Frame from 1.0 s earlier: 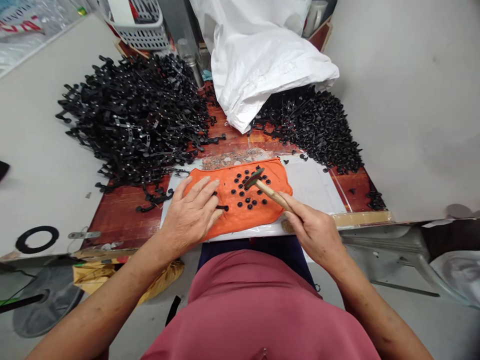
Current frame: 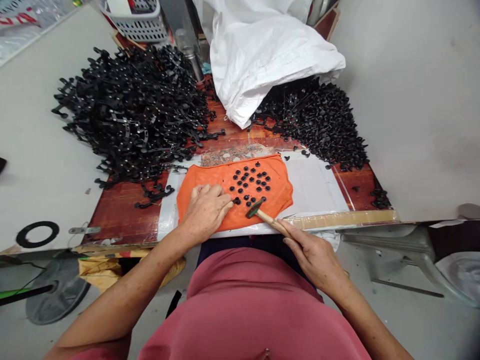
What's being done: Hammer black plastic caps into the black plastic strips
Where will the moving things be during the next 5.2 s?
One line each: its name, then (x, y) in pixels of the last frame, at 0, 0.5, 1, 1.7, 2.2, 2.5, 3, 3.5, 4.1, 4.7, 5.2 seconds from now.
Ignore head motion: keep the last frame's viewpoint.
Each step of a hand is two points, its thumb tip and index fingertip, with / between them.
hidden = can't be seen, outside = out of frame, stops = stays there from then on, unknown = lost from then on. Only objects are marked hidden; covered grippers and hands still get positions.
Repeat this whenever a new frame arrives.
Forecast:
wooden-handled hammer: (276, 225) (275, 207) (278, 204) (275, 208) (271, 206) (266, 207) (265, 207) (273, 201) (288, 205) (283, 204) (275, 198)
black plastic strip assembly: (232, 202) (233, 202) (234, 202) (234, 201) (234, 202) (235, 202) (223, 210) (221, 197) (226, 185) stops
left hand: (231, 202)/(228, 210) (231, 205)/(229, 210) (232, 204)/(229, 209) (231, 204)/(228, 209) (232, 205)/(229, 209) (232, 204)/(229, 209) (219, 206)/(232, 205) (218, 205)/(218, 207) (223, 184)/(221, 193) stops
right hand: (290, 238)/(279, 220) (290, 222)/(280, 200) (292, 220)/(283, 199) (288, 223)/(279, 203) (285, 221)/(275, 201) (282, 220)/(270, 201) (278, 219)/(267, 200) (287, 215)/(277, 194) (301, 221)/(294, 201) (296, 220)/(289, 201) (287, 213)/(280, 194)

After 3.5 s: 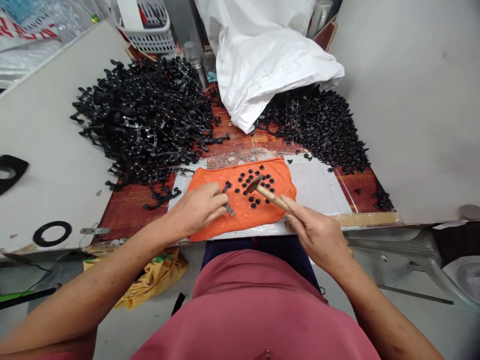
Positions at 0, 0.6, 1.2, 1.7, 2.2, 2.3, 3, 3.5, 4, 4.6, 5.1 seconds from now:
wooden-handled hammer: (277, 202) (291, 206) (287, 206) (279, 199) (278, 200) (276, 199) (269, 191) (268, 188) (265, 195) (262, 191) (282, 189)
black plastic strip assembly: (227, 198) (231, 187) (231, 188) (231, 186) (233, 188) (233, 188) (232, 187) (233, 188) (219, 192) (229, 188) (230, 186)
left hand: (224, 206)/(224, 208) (228, 186)/(226, 194) (229, 186)/(226, 193) (227, 186)/(227, 195) (229, 188)/(227, 195) (230, 188)/(228, 194) (230, 188)/(228, 193) (230, 188)/(227, 194) (211, 183)/(223, 178) (226, 197)/(230, 199) (220, 192)/(227, 194)
right hand: (291, 215)/(281, 195) (305, 221)/(297, 203) (300, 220)/(292, 203) (291, 214)/(284, 195) (292, 215)/(283, 196) (288, 212)/(279, 194) (278, 203)/(269, 185) (276, 204)/(267, 184) (273, 205)/(265, 188) (275, 203)/(265, 184) (294, 205)/(286, 183)

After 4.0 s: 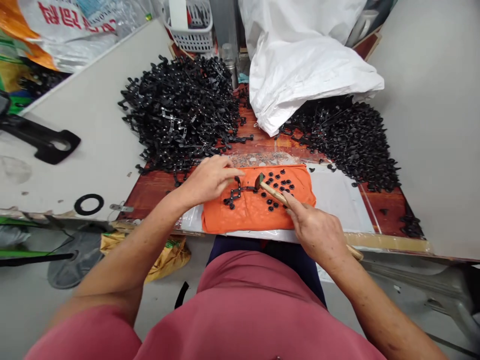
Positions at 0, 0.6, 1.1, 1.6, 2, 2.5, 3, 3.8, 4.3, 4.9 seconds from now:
wooden-handled hammer: (283, 200) (283, 195) (304, 197) (330, 213) stops
black plastic strip assembly: (239, 190) (248, 188) (250, 186) hidden hidden hidden hidden hidden hidden hidden
black plastic strip assembly: hidden hidden hidden hidden hidden hidden hidden (263, 182) (252, 187) (251, 196)
left hand: (232, 180)/(244, 178) (244, 196)/(247, 199) (240, 190)/(246, 193) (229, 99)/(222, 102) (337, 122)/(336, 107) (338, 131)/(340, 127) (339, 116)/(358, 111) (272, 178)/(268, 181) (252, 190)/(249, 193) (246, 197)/(247, 201)
right hand: (291, 212)/(285, 193) (295, 210)/(286, 190) (315, 215)/(309, 192) (341, 229)/(334, 211) (342, 231)/(334, 212) (342, 231)/(334, 214) (341, 230)/(334, 214) (339, 227)/(334, 215) stops

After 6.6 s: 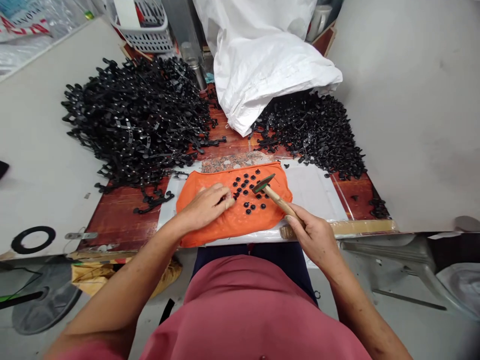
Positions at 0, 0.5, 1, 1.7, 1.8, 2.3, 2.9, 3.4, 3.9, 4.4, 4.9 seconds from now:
wooden-handled hammer: (282, 204) (283, 208) (286, 207) (286, 208) (285, 208) (285, 208) (283, 211) (283, 212) (285, 211) (281, 219) (280, 219)
black plastic strip assembly: (228, 198) (224, 209) (229, 208) (242, 210) (242, 210) (242, 210) (242, 211) stops
left hand: (232, 198)/(229, 205) (218, 216)/(222, 201) (222, 213)/(231, 205) (236, 212)/(242, 207) (237, 214)/(243, 208) (236, 213)/(241, 207) (237, 214)/(241, 209) stops
right hand: (290, 217)/(283, 203) (291, 221)/(285, 207) (292, 219)/(285, 208) (291, 219)/(283, 207) (292, 220)/(283, 206) (291, 220)/(283, 206) (290, 222)/(281, 209) (293, 224)/(283, 209) (291, 222)/(284, 208) (293, 235)/(284, 213) (293, 234)/(285, 212)

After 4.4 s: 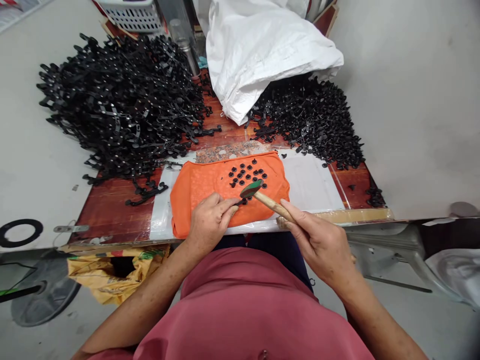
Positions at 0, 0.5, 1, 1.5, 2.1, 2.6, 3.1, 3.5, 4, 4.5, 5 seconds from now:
wooden-handled hammer: (277, 208) (277, 209) (270, 212) (273, 211) (263, 198) (260, 202) (285, 205) (263, 197) (273, 205) (290, 204) (286, 206)
black plastic strip assembly: (239, 203) (239, 204) (237, 203) (238, 203) (243, 208) (244, 211) (241, 206) (247, 212) (231, 208) (238, 204) (238, 203)
left hand: (234, 206)/(238, 200) (234, 206)/(238, 203) (234, 206)/(237, 204) (233, 206)/(238, 204) (241, 212)/(234, 192) (239, 209)/(244, 208) (235, 199)/(235, 204) (241, 211)/(249, 208) (230, 195)/(232, 194) (234, 192)/(234, 196) (235, 191)/(234, 196)
right hand: (290, 224)/(281, 202) (290, 223)/(282, 201) (286, 224)/(276, 203) (285, 225)/(278, 203) (257, 222)/(261, 224) (252, 224)/(253, 220) (284, 221)/(279, 217) (252, 220)/(256, 219) (265, 223)/(260, 213) (281, 219)/(279, 213) (289, 221)/(282, 214)

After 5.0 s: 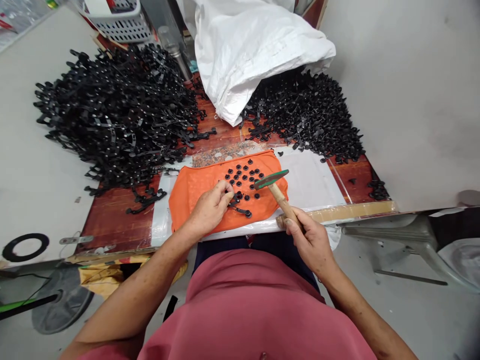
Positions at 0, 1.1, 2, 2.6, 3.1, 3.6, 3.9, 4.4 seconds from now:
wooden-handled hammer: (284, 205) (271, 199) (267, 202) (267, 183) (292, 184) (296, 202) stops
black plastic strip assembly: (235, 205) (236, 206) (236, 206) (242, 223) (228, 217) (225, 208) (237, 207) (236, 207)
left hand: (231, 193)/(232, 198) (232, 198)/(233, 198) (232, 198)/(232, 196) (222, 216)/(232, 209) (226, 218)/(223, 224) (235, 195)/(226, 209) (241, 195)/(234, 209) (240, 195)/(233, 208)
right hand: (288, 220)/(281, 213) (282, 216)/(272, 193) (280, 215)/(270, 195) (260, 211)/(257, 209) (279, 197)/(276, 186) (291, 217)/(286, 208) stops

